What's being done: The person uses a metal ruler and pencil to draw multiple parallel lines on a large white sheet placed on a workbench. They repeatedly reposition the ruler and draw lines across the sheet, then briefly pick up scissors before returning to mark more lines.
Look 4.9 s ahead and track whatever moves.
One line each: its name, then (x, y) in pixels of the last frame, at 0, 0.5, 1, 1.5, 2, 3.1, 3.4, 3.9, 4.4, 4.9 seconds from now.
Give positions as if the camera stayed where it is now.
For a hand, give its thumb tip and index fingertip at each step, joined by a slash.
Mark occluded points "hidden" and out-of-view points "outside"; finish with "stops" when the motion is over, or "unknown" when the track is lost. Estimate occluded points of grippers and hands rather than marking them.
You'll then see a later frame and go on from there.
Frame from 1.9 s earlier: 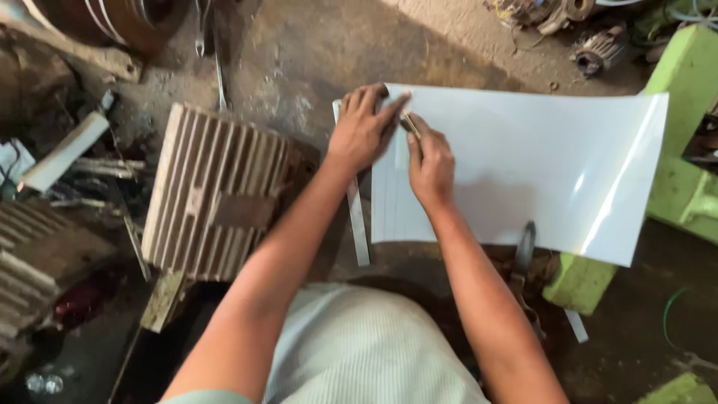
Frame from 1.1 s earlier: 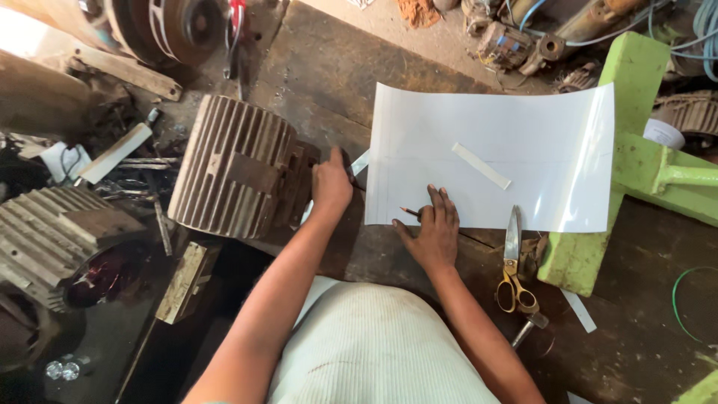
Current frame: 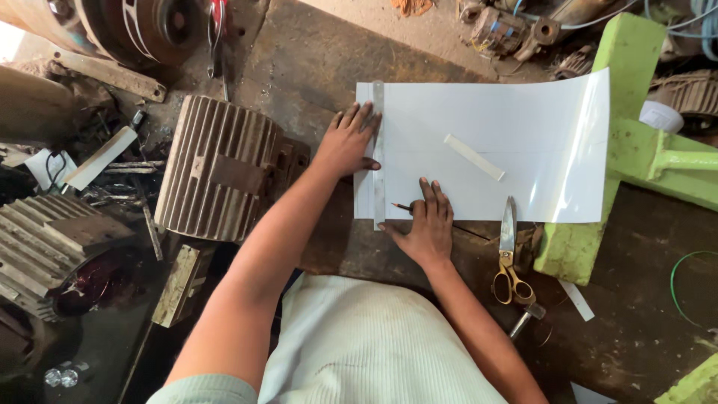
metal ruler: (379, 155) (384, 150) (384, 149) (385, 150) (385, 149) (385, 147) (383, 144) (382, 138) (384, 144) (385, 144)
short pencil: (405, 208) (404, 209) (406, 210) (407, 210) (407, 210) hidden hidden (415, 118) (400, 217) (400, 218)
left hand: (380, 171)/(381, 107) (379, 176)/(382, 102) (380, 175)/(383, 103) (379, 190)/(383, 102) (379, 190)/(383, 102) (378, 184)/(387, 102) (375, 168)/(384, 103) (375, 174)/(380, 104) (379, 186)/(380, 104) (379, 186)/(381, 101)
right hand: (386, 223)/(414, 209) (385, 223)/(415, 211) (386, 224)/(415, 212) (387, 225)/(416, 213) (388, 226)/(416, 213) (399, 207)/(395, 197) (394, 210)/(392, 196) (420, 126)/(422, 118) (386, 224)/(407, 218) (386, 224)/(407, 221)

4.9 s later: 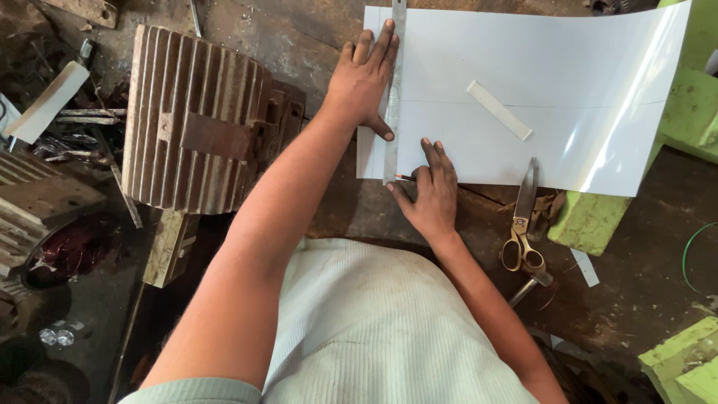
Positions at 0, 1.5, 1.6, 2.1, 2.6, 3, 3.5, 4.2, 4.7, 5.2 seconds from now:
metal ruler: (395, 90) (395, 90) (395, 89) (393, 91) (393, 85) (393, 83) (359, 109) (341, 111) stops
short pencil: (407, 178) (408, 179) (408, 178) (407, 135) (433, 134) (454, 134) (480, 133) (427, 204) (437, 219) (418, 204)
narrow white template strip: (500, 110) (500, 110) (500, 110) (500, 110) (500, 110) (500, 110) (485, 106) (394, 210) stops
left hand: (385, 140)/(392, 32) (384, 142)/(395, 31) (385, 142)/(396, 31) (383, 141)/(397, 30) (387, 128)/(398, 35) (384, 117)/(395, 42) (355, 108)/(360, 51) (392, 208)/(395, 183) stops
right hand: (392, 184)/(415, 181) (390, 184)/(415, 182) (391, 185)/(416, 182) (412, 147)/(409, 131) (406, 132)/(403, 111) (404, 58)/(410, 56) (479, 135)/(501, 110) (429, 212)/(432, 204) (432, 221)/(436, 208) (418, 207)/(419, 196)

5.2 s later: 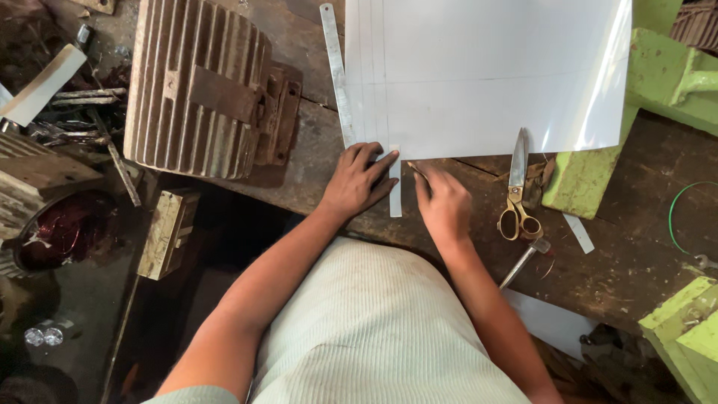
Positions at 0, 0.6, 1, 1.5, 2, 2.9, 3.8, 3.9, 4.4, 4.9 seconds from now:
metal ruler: (339, 82) (339, 82) (339, 82) (339, 82) (339, 82) (339, 82) (393, 78) (395, 76) (400, 72) (399, 70)
short pencil: (418, 172) (408, 161) (429, 122) (429, 113) (427, 111) (405, 5) (434, 124) stops
narrow white template strip: (395, 183) (394, 183) (394, 157) (385, 48) (388, 43) (389, 44) (474, 83) stops
left hand: (393, 181)/(394, 152) (393, 181)/(394, 151) (393, 153)/(395, 119) (383, 39)/(386, 3) (386, 34)/outside (388, 34)/outside (394, 99)/(387, 38) (397, 96)/(390, 32) (387, 115)/(390, 27) (387, 114)/(391, 27)
right hand: (419, 175)/(419, 164) (409, 167)/(409, 158) (422, 117)/(429, 116) (425, 110)/(423, 106) (421, 109)/(421, 101) (400, 4)/outside (400, 166)/(430, 119) stops

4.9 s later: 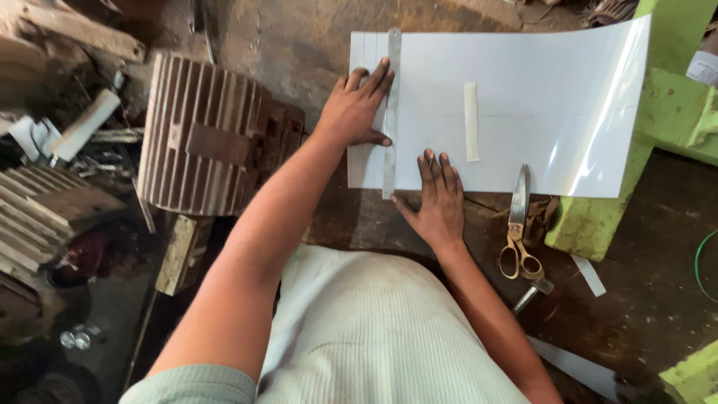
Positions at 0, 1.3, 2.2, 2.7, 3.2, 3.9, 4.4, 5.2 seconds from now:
metal ruler: (392, 113) (390, 113) (388, 112) (387, 109) (388, 106) (381, 121) (336, 130) (336, 130)
short pencil: (431, 158) (433, 160) (416, 148) (403, 184) (404, 61) hidden hidden (427, 210)
narrow white template strip: (471, 121) (471, 121) (471, 121) (471, 121) (471, 121) (472, 113) (406, 214) (401, 211)
left hand: (386, 148)/(390, 68) (385, 163)/(389, 69) (386, 164)/(389, 71) (386, 164)/(389, 70) (387, 165)/(393, 75) (377, 166)/(380, 82) (394, 207)/(402, 187) (396, 207)/(406, 183)
right hand: (395, 197)/(424, 157) (404, 194)/(426, 158) (411, 150)/(412, 137) (405, 191)/(403, 180) (398, 61)/(398, 40) (466, 129)/(465, 106) (407, 224)/(409, 200) (423, 215)/(426, 199)

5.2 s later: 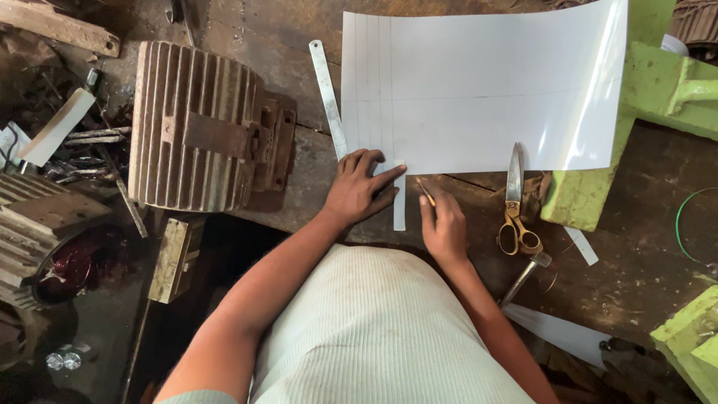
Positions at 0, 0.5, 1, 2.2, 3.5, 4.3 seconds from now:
metal ruler: (332, 114) (332, 114) (332, 114) (332, 114) (393, 116) (401, 88)
short pencil: (426, 193) (417, 181) (437, 147) (424, 61) (436, 142) (432, 139)
narrow white template strip: (399, 196) (400, 198) (399, 192) (396, 60) (466, 106) (466, 106)
left hand: (394, 193)/(403, 168) (393, 192)/(402, 166) (394, 186)/(400, 160) (389, 57)/(396, 20) (398, 151)/(390, 95) (401, 143)/(391, 52)
right hand: (423, 198)/(424, 182) (413, 179)/(413, 170) (435, 148)/(433, 138) (422, 61)/(420, 50) (405, 183)/(432, 138) (400, 180)/(426, 138)

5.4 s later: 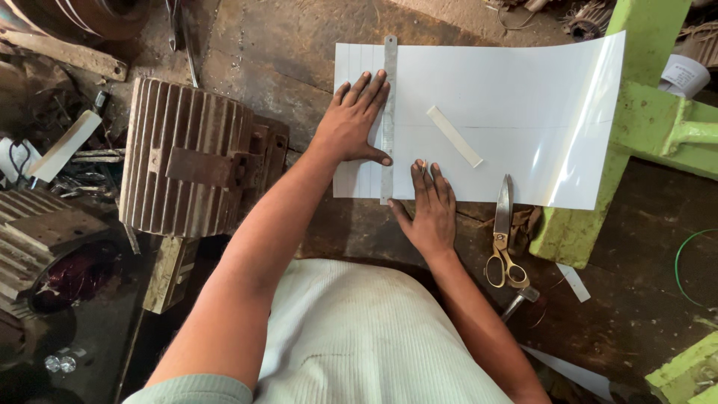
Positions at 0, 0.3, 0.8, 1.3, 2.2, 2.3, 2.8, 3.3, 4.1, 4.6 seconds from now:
metal ruler: (388, 120) (389, 120) (389, 120) (390, 118) (393, 120) (392, 121) (339, 129) stops
short pencil: (423, 167) (423, 167) (425, 180) (404, 205) (431, 178) (434, 176) (415, 222) (430, 219) (426, 215) (408, 202)
narrow white template strip: (455, 137) (455, 137) (455, 137) (455, 137) (455, 137) (455, 137) (401, 208) (401, 222) stops
left hand: (388, 169)/(384, 83) (389, 169)/(383, 82) (389, 167)/(385, 83) (389, 170)/(387, 83) (393, 155)/(392, 81) (390, 165)/(390, 86) (371, 220)/(381, 201) (392, 223)/(395, 198) stops
right hand: (391, 202)/(417, 165) (392, 202)/(418, 165) (418, 189)/(425, 164) (402, 212)/(400, 201) (409, 206)/(407, 192) (434, 178)/(429, 166) (405, 233)/(405, 214) (432, 229)/(433, 212) (427, 223)/(430, 208) (408, 208)/(410, 198)

